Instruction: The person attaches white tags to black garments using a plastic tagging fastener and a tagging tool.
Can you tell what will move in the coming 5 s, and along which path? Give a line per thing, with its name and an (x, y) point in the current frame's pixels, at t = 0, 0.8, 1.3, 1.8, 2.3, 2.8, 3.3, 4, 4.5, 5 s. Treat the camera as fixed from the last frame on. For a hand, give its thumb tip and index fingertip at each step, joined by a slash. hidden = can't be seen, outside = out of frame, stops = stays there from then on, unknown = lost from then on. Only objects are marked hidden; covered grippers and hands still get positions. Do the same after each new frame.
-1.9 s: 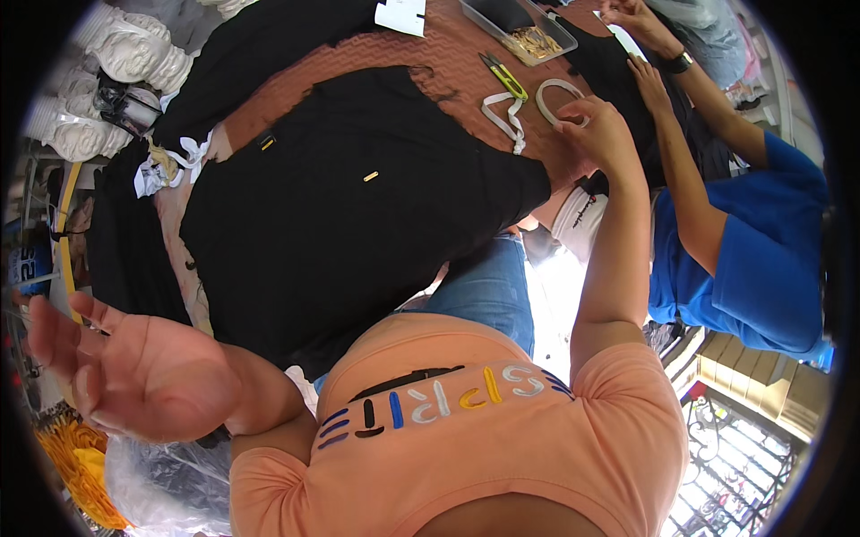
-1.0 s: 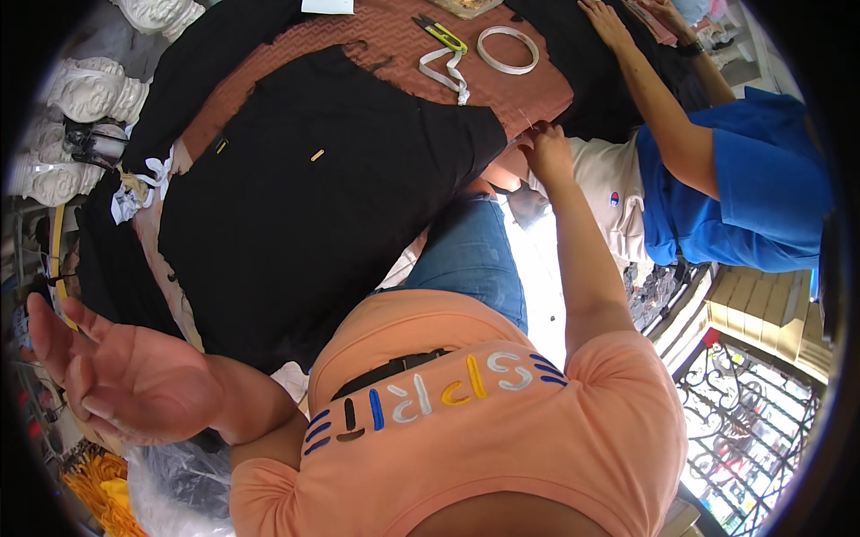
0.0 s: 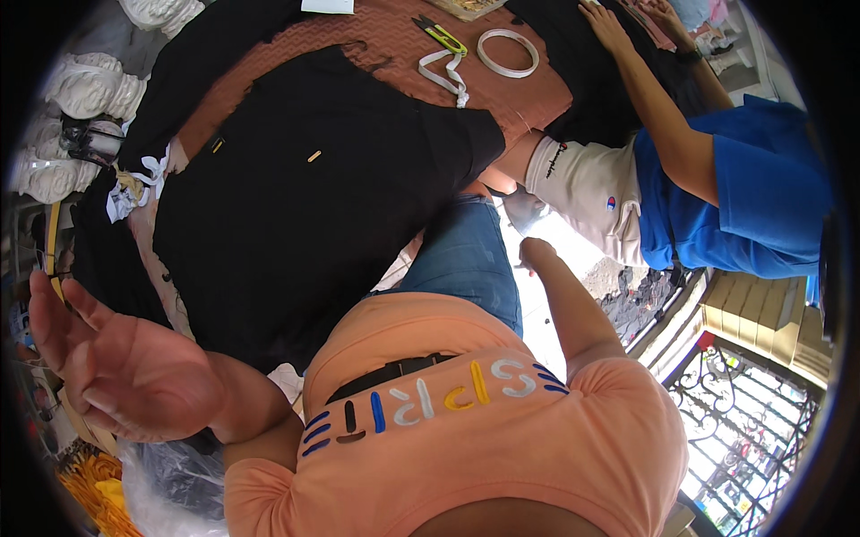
roll of white tape: (508, 54) (508, 54) (508, 32) (306, 181) (283, 162) (285, 171) (294, 157) (310, 140) (346, 209) hidden
short strip of white tape: hidden hidden hidden hidden hidden hidden hidden hidden (380, 131) (376, 163)
left hand: (82, 393)/(90, 337) (93, 383)/(83, 314) (143, 284)/(157, 232) (363, 182)/(385, 174) (353, 179)/(353, 158) (370, 185)/(367, 155) (369, 182)/(360, 154) (381, 171)/(365, 144) (374, 176)/(379, 163) (372, 180)/(373, 165)
right hand: (526, 269)/(527, 269) (514, 243)/(519, 244) (520, 55)/(523, 47) (404, 139)/(397, 111) (357, 188)/(350, 164) (368, 167)/(352, 144) (366, 171)/(370, 140) (377, 151)/(377, 135) (400, 113)/(398, 92) (405, 161)/(388, 147)

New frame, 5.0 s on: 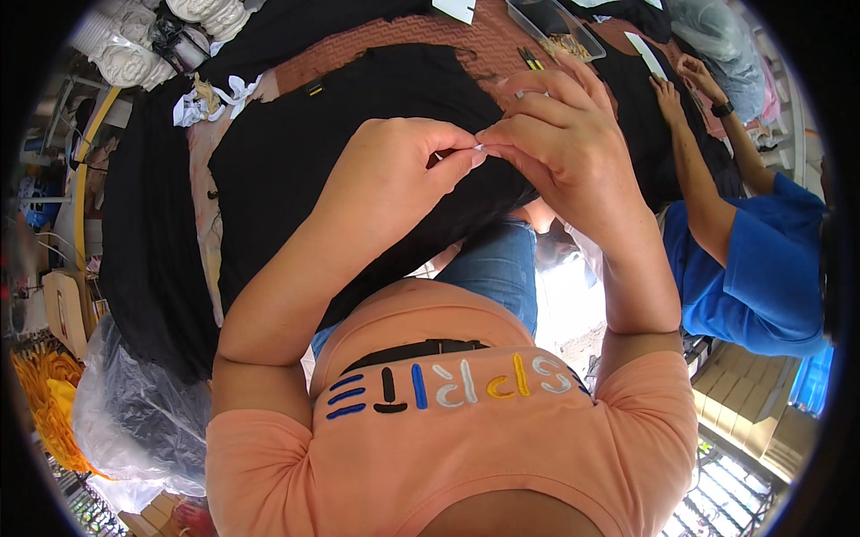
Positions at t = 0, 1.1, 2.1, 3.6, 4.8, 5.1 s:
short strip of white tape: (478, 146) hidden (397, 206) (381, 132) stops
left hand: (469, 159)/(469, 150) (475, 176)/(473, 115) (411, 208)/(414, 196) (394, 140)/(393, 134) stops
right hand: (503, 151)/(497, 135) (583, 130)/(622, 82) (427, 239)/(431, 175) (412, 163)/(413, 154) stops

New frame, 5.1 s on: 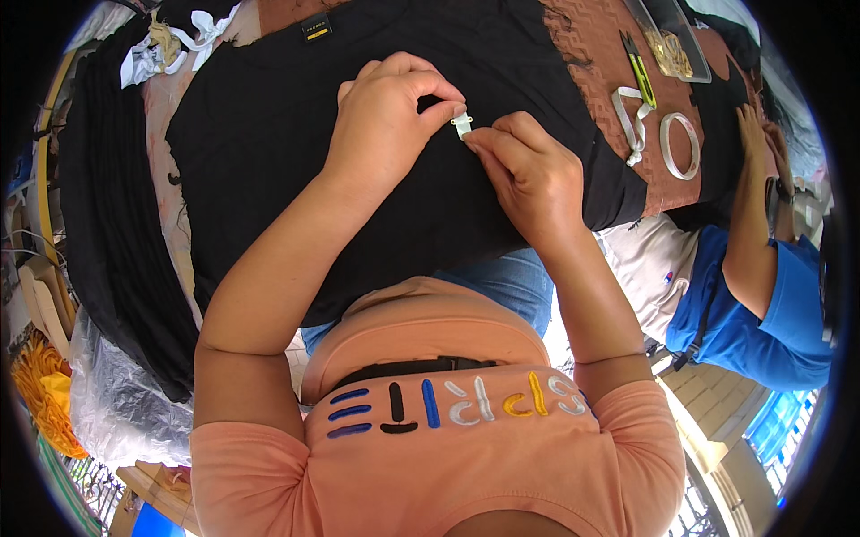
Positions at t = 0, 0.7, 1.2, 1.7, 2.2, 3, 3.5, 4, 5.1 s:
short strip of white tape: (462, 125) (469, 129) (475, 125) (475, 131) (460, 115) (460, 115) (456, 104) (449, 93) (448, 90)
left hand: (451, 110)/(448, 92) (395, 140)/(462, 114) (381, 138)/(469, 126) (377, 142)/(468, 132) (192, 109)/(174, 93) (206, 68)/(199, 46) (413, 130)/(456, 92) (406, 128)/(441, 97) (391, 132)/(450, 111)
right hand: (478, 149)/(480, 142) (482, 139)/(482, 132) (543, 150)/(512, 141) (511, 130)/(475, 113) outside outside (468, 121)/(469, 111) (456, 122)/(459, 113) (472, 128)/(465, 105)

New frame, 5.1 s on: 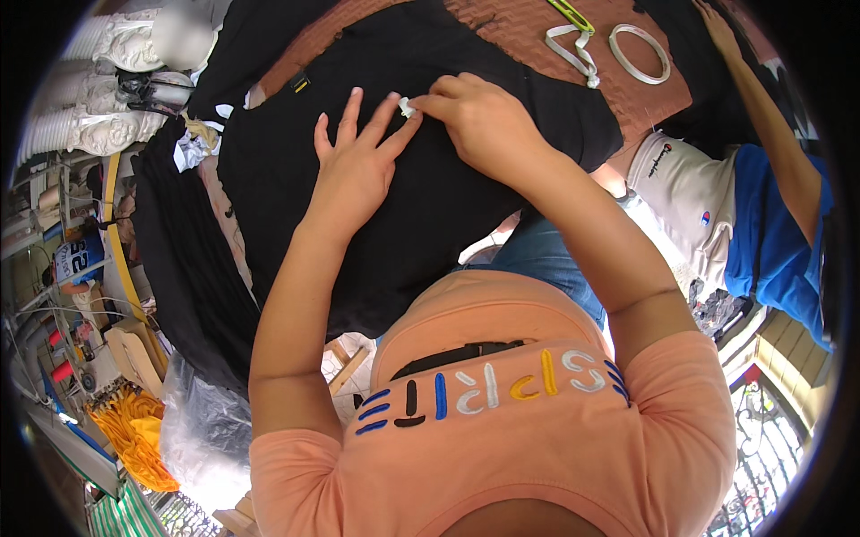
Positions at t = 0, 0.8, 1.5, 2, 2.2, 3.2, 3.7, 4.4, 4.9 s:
sewing needle with thread: hidden (648, 125) (643, 150) (572, 164) (571, 164) (630, 67) (643, 26) (446, 24) (351, 43)
left hand: (384, 154)/(420, 122) (437, 181)/(463, 151) (581, 216)/(592, 180) (568, 198)/(571, 165) (565, 188)/(568, 156) (525, 195)/(535, 189) (523, 194)/(532, 185) (359, 82)/(335, 69) (368, 74)/(360, 72)
right hand: (438, 128)/(426, 112) (649, 129)/(659, 129) (652, 136)/(652, 140) (590, 153)/(565, 147) (585, 146)/(559, 138) (667, 33)/(629, 28) (668, 29)/(641, 4) (464, 22)/(450, 11) (365, 39)/(360, 41)

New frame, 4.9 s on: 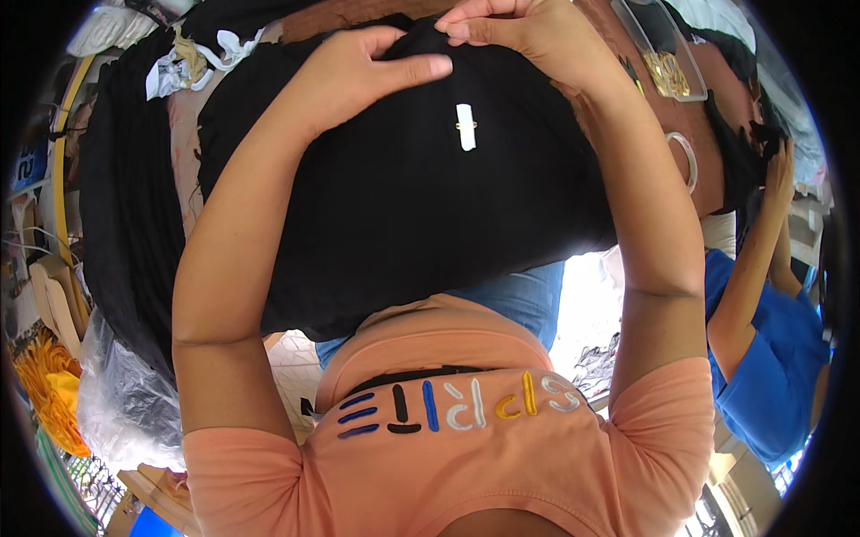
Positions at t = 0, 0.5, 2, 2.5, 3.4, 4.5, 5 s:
black garment: (410, 181) (419, 188) (414, 196) stops
sewing needle with thread: (438, 26) (451, 24) hidden hidden (497, 103) (480, 137) (472, 130)
left hand: (442, 72)/(420, 58) (472, 133)/(444, 118) (459, 125)/(442, 120) (461, 120)/(447, 116) (461, 125)/(451, 117) (465, 129)/(456, 124) (460, 133)/(451, 128)
right hand: (458, 30)/(449, 29) (468, 26)/(461, 20) (502, 104)/(489, 110) (506, 92)/(500, 77) (517, 102)/(514, 89) (500, 150)/(495, 139) (496, 148)/(490, 131)

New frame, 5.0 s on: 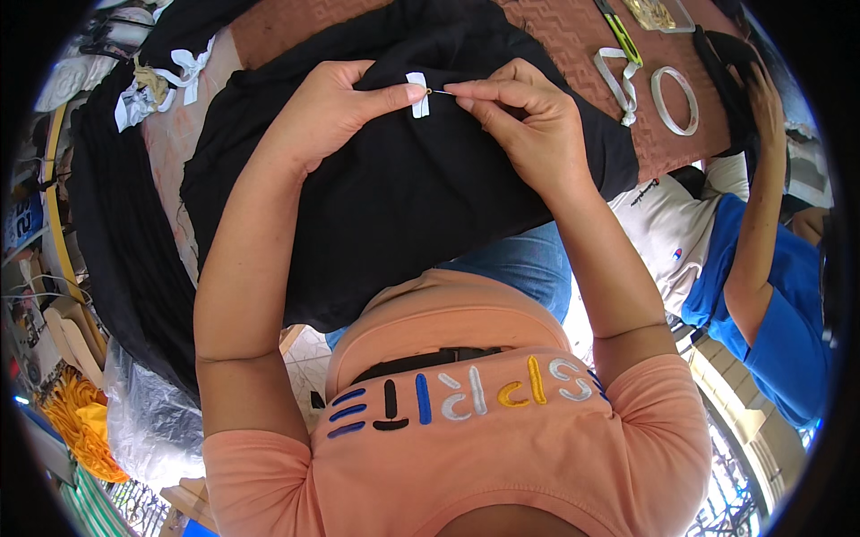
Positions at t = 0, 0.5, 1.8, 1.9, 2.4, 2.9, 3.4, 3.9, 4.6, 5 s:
sewing needle with thread: (437, 91) (437, 92) (435, 53) (446, 31) (471, 32) (478, 46) (464, 74) (455, 76) (443, 92) (439, 91)
right hand: (466, 106)/(455, 89) (466, 105)/(455, 90) (460, 45)/(468, 46) (467, 34)/(468, 31) (495, 35)/(496, 27) (507, 43)/(504, 39) (494, 72)/(498, 68) (485, 72)/(484, 72) (471, 106)/(465, 92) (468, 106)/(462, 93)

